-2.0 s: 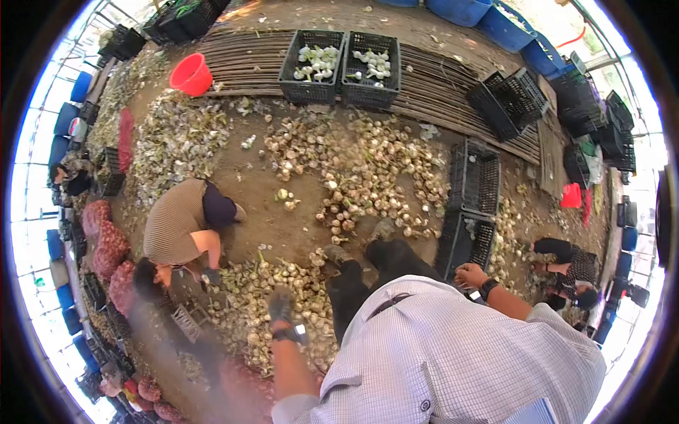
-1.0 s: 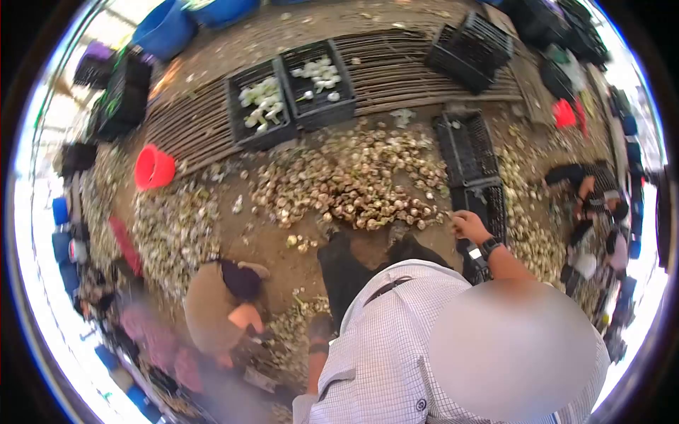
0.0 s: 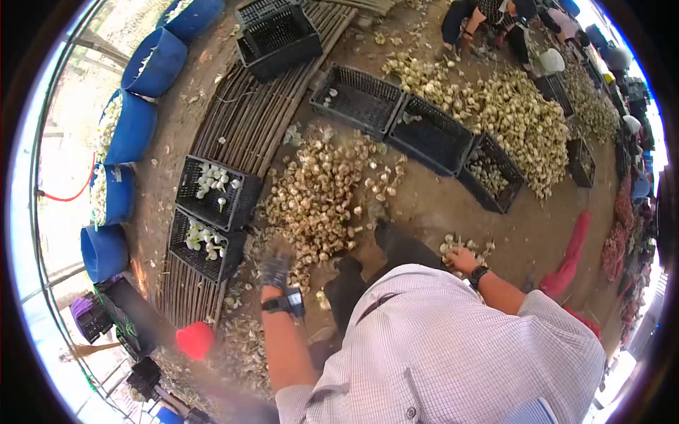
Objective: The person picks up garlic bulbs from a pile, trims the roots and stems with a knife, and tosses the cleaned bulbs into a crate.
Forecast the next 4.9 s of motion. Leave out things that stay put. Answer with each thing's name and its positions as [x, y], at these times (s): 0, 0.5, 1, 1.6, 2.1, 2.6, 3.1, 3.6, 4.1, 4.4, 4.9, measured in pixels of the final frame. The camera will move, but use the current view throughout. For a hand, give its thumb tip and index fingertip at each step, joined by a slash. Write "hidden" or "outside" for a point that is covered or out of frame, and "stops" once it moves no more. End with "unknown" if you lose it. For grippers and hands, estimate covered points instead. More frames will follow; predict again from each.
left hand: [283, 249]/[278, 240] [323, 312]/[322, 306] [332, 315]/[335, 310] [336, 301]/[342, 295] [345, 261]/[342, 259] [456, 259]/[454, 257] [499, 228]/[497, 227] [504, 233]/[502, 232] [491, 280]/[489, 279] [494, 273]/[492, 266] [498, 210]/[495, 209]
right hand: [448, 257]/[447, 256] [453, 220]/[451, 221] [432, 190]/[431, 191] [405, 145]/[407, 148] [401, 90]/[403, 93] [363, 130]/[362, 130] [377, 227]/[373, 222] [390, 255]/[384, 249] [359, 291]/[354, 285] [351, 309]/[352, 303] [411, 328]/[409, 322]

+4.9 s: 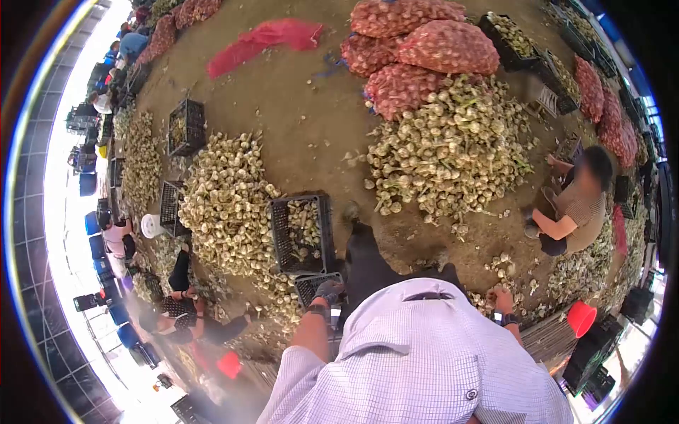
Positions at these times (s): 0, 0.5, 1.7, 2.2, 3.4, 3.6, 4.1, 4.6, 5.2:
broad-bladed knife: hidden hidden hidden hidden [414, 252] [411, 281] [439, 263] [463, 218] [460, 207]
garlic bulb: hidden hidden hidden hidden hidden hidden hidden [448, 176] [440, 208]
left hand: [342, 292]/[342, 288] [299, 244]/[301, 244] [302, 226]/[298, 221] [306, 221]/[297, 217] [354, 232]/[357, 222] [323, 219]/[324, 211] [391, 181]/[391, 179] [428, 177]/[443, 172] [435, 214]/[450, 205]
right hand: [494, 287]/[489, 293] [451, 244]/[451, 247] [438, 264]/[438, 269] [432, 247]/[433, 253] [409, 247]/[403, 250] [398, 293]/[399, 302] [432, 260]/[430, 267] [461, 231]/[465, 227] [452, 207]/[446, 209]

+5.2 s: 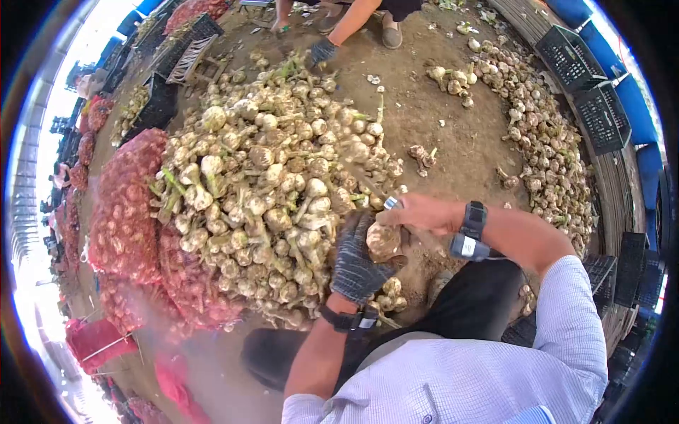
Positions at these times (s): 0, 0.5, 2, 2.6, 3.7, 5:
broad-bladed knife: [377, 191] [366, 272] [391, 222] [382, 253] [379, 231] [361, 289]
garlic bulb: [383, 238] [356, 280] [366, 270] [375, 287] hidden hidden
garlic bulb: hidden hidden hidden hidden [325, 232] [357, 270]
left hand: [400, 255]/[374, 217] [372, 283]/[363, 261] [380, 287]/[364, 255] [382, 287]/[386, 274] [338, 240]/[317, 215] [369, 293]/[363, 273]
right hand: [379, 218]/[385, 228] [385, 291]/[392, 278] [373, 265]/[378, 262] [399, 270]/[403, 265] [390, 254]/[399, 261] [385, 298]/[392, 286]

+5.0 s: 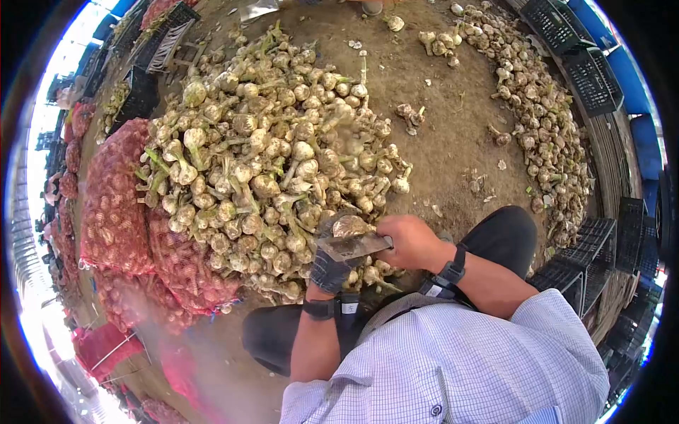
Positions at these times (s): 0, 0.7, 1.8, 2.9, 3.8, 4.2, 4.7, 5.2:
broad-bladed knife: [355, 247] [357, 250] [382, 198] [358, 215] [364, 205] [352, 203] [347, 229] [355, 213]
garlic bulb: [350, 228] [349, 227] [326, 234] [350, 245] hidden hidden hidden hidden
garlic bulb: hidden hidden hidden hidden [238, 182] [267, 191] [338, 214] [320, 239]
left hand: [364, 251]/[356, 231] [365, 255]/[357, 235] [346, 251]/[320, 223] [354, 232]/[352, 220] [242, 191]/[225, 183] [274, 201]/[261, 182] [355, 239]/[342, 217] [342, 242]/[326, 226]
right hand: [382, 254]/[389, 241] [384, 255]/[389, 240] [395, 207]/[404, 209] [381, 229]/[391, 224] [380, 222]/[387, 223] [367, 219]/[372, 216] [369, 238]/[373, 226] [379, 228]/[386, 221]

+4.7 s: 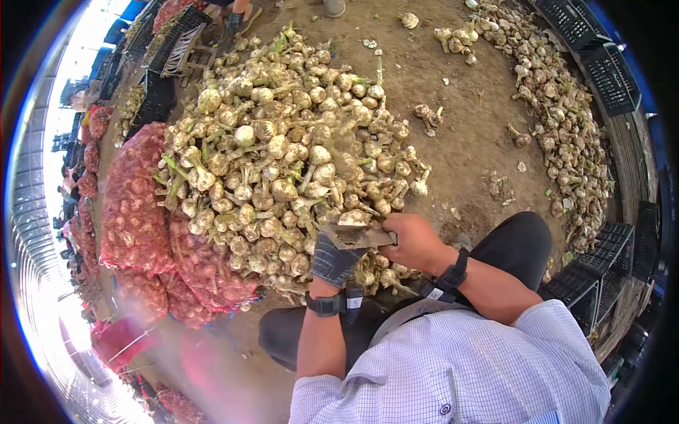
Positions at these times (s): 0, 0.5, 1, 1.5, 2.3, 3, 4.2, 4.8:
broad-bladed knife: [361, 237] [371, 219] [397, 192] [377, 214] [395, 218] [386, 184] [367, 235] [397, 212]
garlic bulb: [353, 222] [334, 247] [372, 217] [364, 248] hidden hidden hidden hidden
garlic bulb with green stem: hidden hidden hidden hidden hidden [377, 234] [364, 252] [351, 284]
left hand: [370, 246]/[357, 224] [355, 251]/[340, 234] [369, 233]/[357, 209] [363, 235]/[365, 226] [359, 173]/[350, 144] [372, 224]/[369, 213] [357, 235]/[362, 229] [332, 245]/[365, 245]
right hand: [382, 247]/[387, 235] [395, 234]/[402, 227] [380, 220]/[386, 215] [391, 234]/[395, 226] [411, 221]/[419, 225] [390, 210]/[389, 213] [371, 259]/[373, 236] [410, 223]/[420, 218]

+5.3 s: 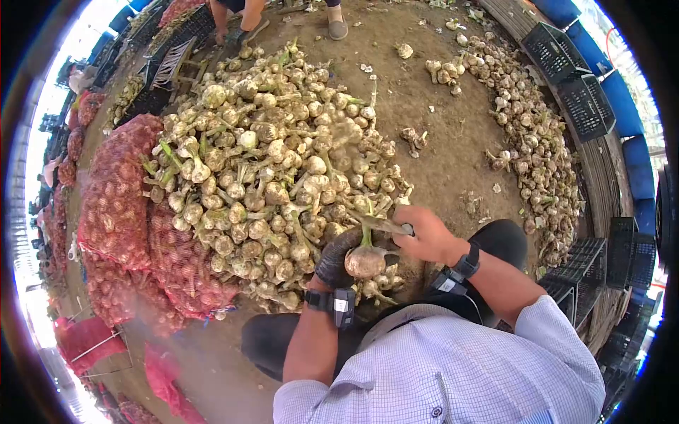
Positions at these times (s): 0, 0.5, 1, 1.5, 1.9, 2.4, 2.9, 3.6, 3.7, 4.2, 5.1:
broad-bladed knife: [380, 224] [395, 203] [404, 181] [378, 244] [378, 245] [370, 238] [404, 212] [382, 196] [388, 202] [383, 213] [393, 185]
garlic bulb with green stem: [364, 261] [358, 241] [376, 225] [376, 224] [373, 223] [370, 219] [460, 136] [543, 129] stops
garlic bulb: hidden hidden hidden hidden hidden hidden hidden hidden [347, 207] [363, 246] [374, 231]
left hand: [352, 232]/[374, 230] [337, 219]/[361, 215] [390, 240]/[380, 211] [382, 250]/[372, 221] [387, 247]/[380, 225] [375, 241]/[374, 229] [408, 188]/[384, 151] [273, 188]/[264, 180] [336, 197]/[323, 184] [363, 226]/[370, 223] [389, 246]/[377, 214]
right hand: [395, 240]/[399, 231] [396, 222]/[406, 223] [389, 220]/[387, 212] [407, 249]/[412, 238] [407, 251]/[410, 236] [395, 242]/[395, 234] [409, 224]/[418, 229] [399, 218]/[404, 224] [399, 209]/[397, 221] [397, 228]/[396, 227] [385, 218]/[381, 224]

